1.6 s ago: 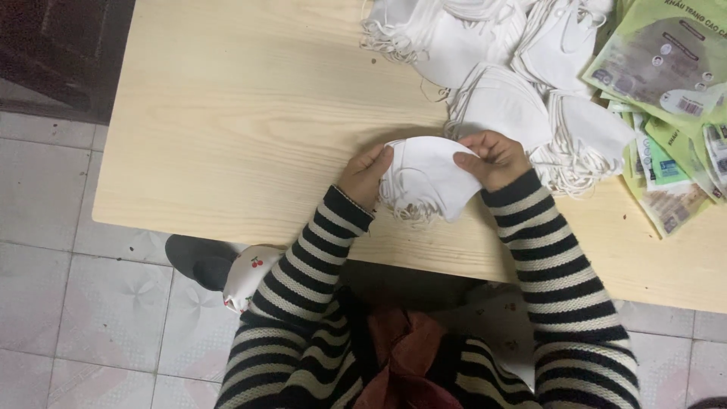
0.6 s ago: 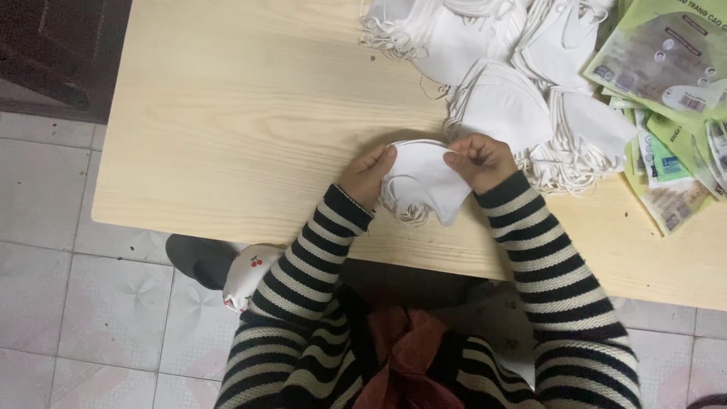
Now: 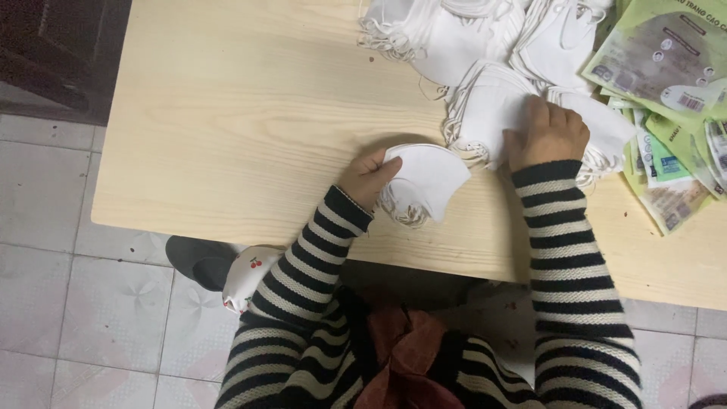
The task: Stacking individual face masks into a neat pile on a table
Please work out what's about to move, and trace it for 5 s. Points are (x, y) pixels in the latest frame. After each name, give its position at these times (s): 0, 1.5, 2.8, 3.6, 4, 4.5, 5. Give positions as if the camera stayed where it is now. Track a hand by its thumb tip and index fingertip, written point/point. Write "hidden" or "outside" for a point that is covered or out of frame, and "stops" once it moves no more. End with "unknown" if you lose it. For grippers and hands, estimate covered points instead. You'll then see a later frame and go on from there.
white face mask: (498, 109) (435, 172) (430, 171) (423, 177) (428, 181) (425, 176) hidden
white face mask: hidden (501, 105) (501, 105) (501, 105) (501, 105) (495, 104) (454, 156)
left hand: (400, 158)/(406, 159) (388, 142)/(397, 140) (398, 149)/(407, 152) (407, 161)/(409, 147) (400, 165)/(420, 158) (399, 161)/(414, 157) (400, 139)/(415, 144)
right hand: (514, 132)/(535, 102) (456, 161)/(461, 144) (452, 153)/(460, 146) (442, 160)/(450, 152) (513, 131)/(544, 95) (519, 129)/(529, 113) (478, 145)/(490, 119)

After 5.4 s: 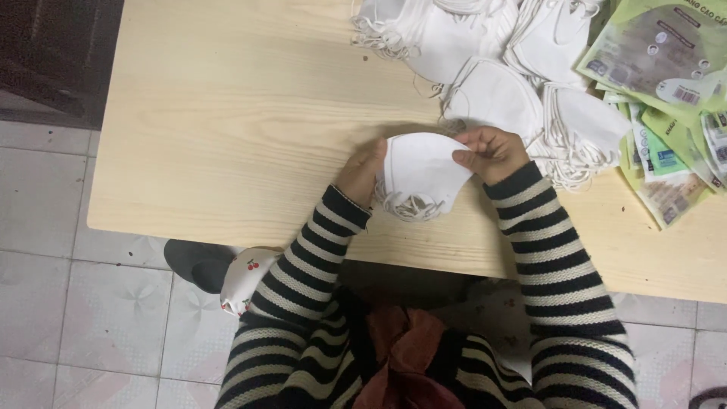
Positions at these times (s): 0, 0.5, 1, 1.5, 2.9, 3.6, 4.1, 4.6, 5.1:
white face mask: (427, 168) (455, 148) (421, 174) (421, 171) hidden hidden hidden hidden hidden
white face mask: (496, 99) (496, 99) (496, 99) (492, 99) (423, 167) (421, 167) hidden hidden hidden
white face mask: hidden hidden hidden hidden (491, 96) (488, 99) (463, 141) (428, 164) (424, 167)
left hand: (377, 140)/(395, 148) (385, 143)/(397, 141) (395, 150)/(399, 149) (389, 150)/(387, 118) (390, 146)/(397, 142) (390, 146)/(394, 141) (384, 148)/(397, 140) (389, 146)/(401, 141) (383, 149)/(395, 146)
right hand: (451, 156)/(455, 142) (481, 133)/(492, 124) (447, 148)/(453, 138) (512, 126)/(532, 103) (496, 123)/(512, 117) (508, 130)/(524, 106) (491, 131)/(498, 126) (450, 153)/(454, 149) (511, 123)/(536, 86)

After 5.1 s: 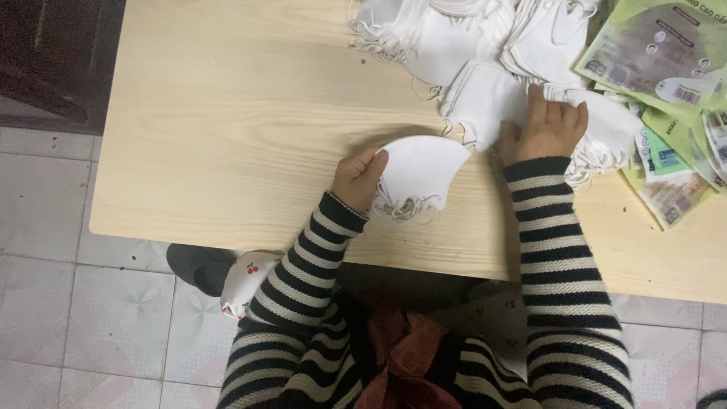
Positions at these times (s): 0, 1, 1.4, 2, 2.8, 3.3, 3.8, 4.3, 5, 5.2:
stack of white face masks: (418, 174) (407, 179) (418, 176) (416, 178) (422, 178) (410, 190) (418, 184) stops
white face mask: (488, 100) (437, 167) (432, 171) (437, 170) (428, 173) hidden hidden hidden hidden hidden
white face mask: hidden (484, 94) (484, 94) (484, 94) (481, 98) (462, 146) (423, 176) stops
white face mask: hidden (597, 124) (597, 124) (597, 124) (597, 124) (597, 124) (588, 123) (580, 122) (578, 123) (556, 115)
left hand: (382, 152)/(394, 149) (382, 145)/(397, 149) (385, 156)/(396, 166) (387, 148)/(403, 150) (390, 157)/(396, 133) (393, 156)/(404, 153) (390, 161)/(391, 174) (391, 161)/(375, 179) (388, 159)/(379, 178) (388, 157)/(396, 146)
right hand: (511, 124)/(535, 87) (465, 150)/(470, 139) (458, 150)/(463, 142) (470, 146)/(471, 139) (500, 113)/(516, 90) (490, 134)/(489, 127) (576, 102)/(566, 95) (574, 126)/(624, 95) (613, 104)/(613, 103) (604, 97)/(609, 99)

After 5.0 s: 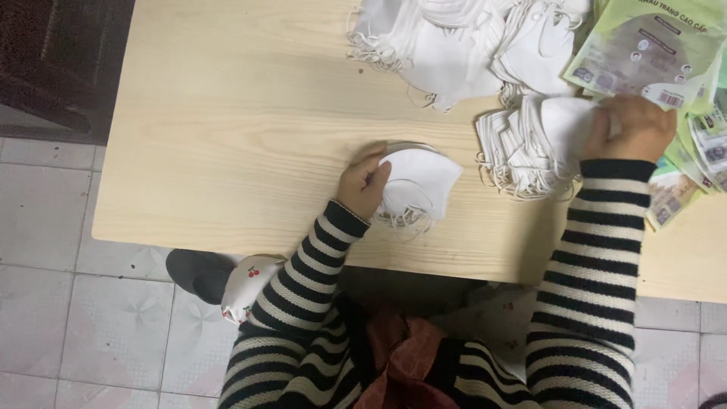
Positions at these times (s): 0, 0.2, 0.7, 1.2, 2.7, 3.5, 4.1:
white face mask: (569, 128) (547, 120) (434, 186) (432, 180) hidden hidden hidden
white face mask: hidden hidden (561, 133) (561, 133) (440, 189) (432, 186) (429, 185)
small bunch of white face masks: hidden hidden hidden hidden (559, 136) (547, 134) (529, 146)
left hand: (386, 164)/(378, 183) (386, 162)/(394, 152) (394, 162)/(407, 156) (390, 162)/(387, 184) (402, 162)/(412, 159) (397, 165)/(403, 178) (395, 164)/(385, 186)
right hand: (601, 110)/(602, 108) (592, 103)/(597, 104) (447, 159)/(449, 150) (557, 118)/(574, 107) (442, 161)/(446, 156) (545, 138)/(579, 102) (563, 122)/(570, 120)

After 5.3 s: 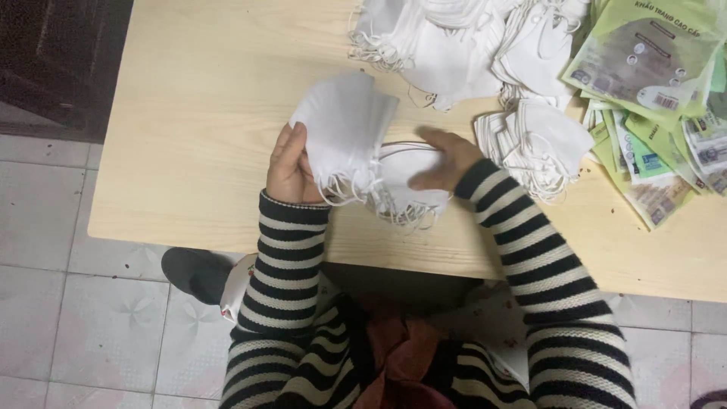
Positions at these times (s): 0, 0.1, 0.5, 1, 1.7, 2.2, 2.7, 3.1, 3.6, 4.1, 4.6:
stack of white face masks: (411, 182) (410, 181) (470, 112) (485, 108) stops
small bunch of white face masks: (342, 128) (348, 130) (377, 144) (420, 177) (421, 175) (420, 176) (412, 173) (398, 177) (412, 181) (401, 180) (413, 182)
white face mask: hidden hidden hidden (488, 113) (487, 112) (489, 117) (496, 120) (452, 169) (427, 179) (447, 170) (423, 182)
left hand: (302, 122)/(310, 116) (305, 113)/(314, 110) (331, 131)/(337, 126) (385, 153)/(392, 147) (389, 154)/(396, 150) (391, 155)/(398, 150) (383, 157)/(394, 159) (383, 153)/(391, 148) (388, 156)/(398, 151) stops
right hand: (408, 190)/(419, 136) (407, 188)/(416, 136) (480, 125)/(503, 88) (491, 128)/(516, 88) (500, 117)/(513, 95) (507, 111)/(527, 118) (523, 104)/(540, 111) (468, 140)/(480, 134) (441, 156)/(450, 150) (461, 148)/(471, 142) (434, 157)/(442, 153)

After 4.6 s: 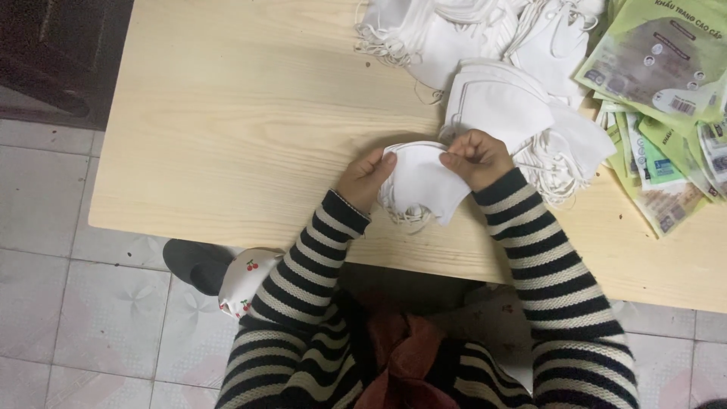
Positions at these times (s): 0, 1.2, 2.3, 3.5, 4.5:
white face mask: (502, 108) (500, 114) (430, 174) stops
white face mask: hidden hidden (495, 101) (489, 107) (476, 124)
right hand: (442, 157)/(450, 152) (540, 108)/(539, 103) (449, 157)/(455, 150) (506, 129)/(534, 92) (502, 131)/(520, 120)

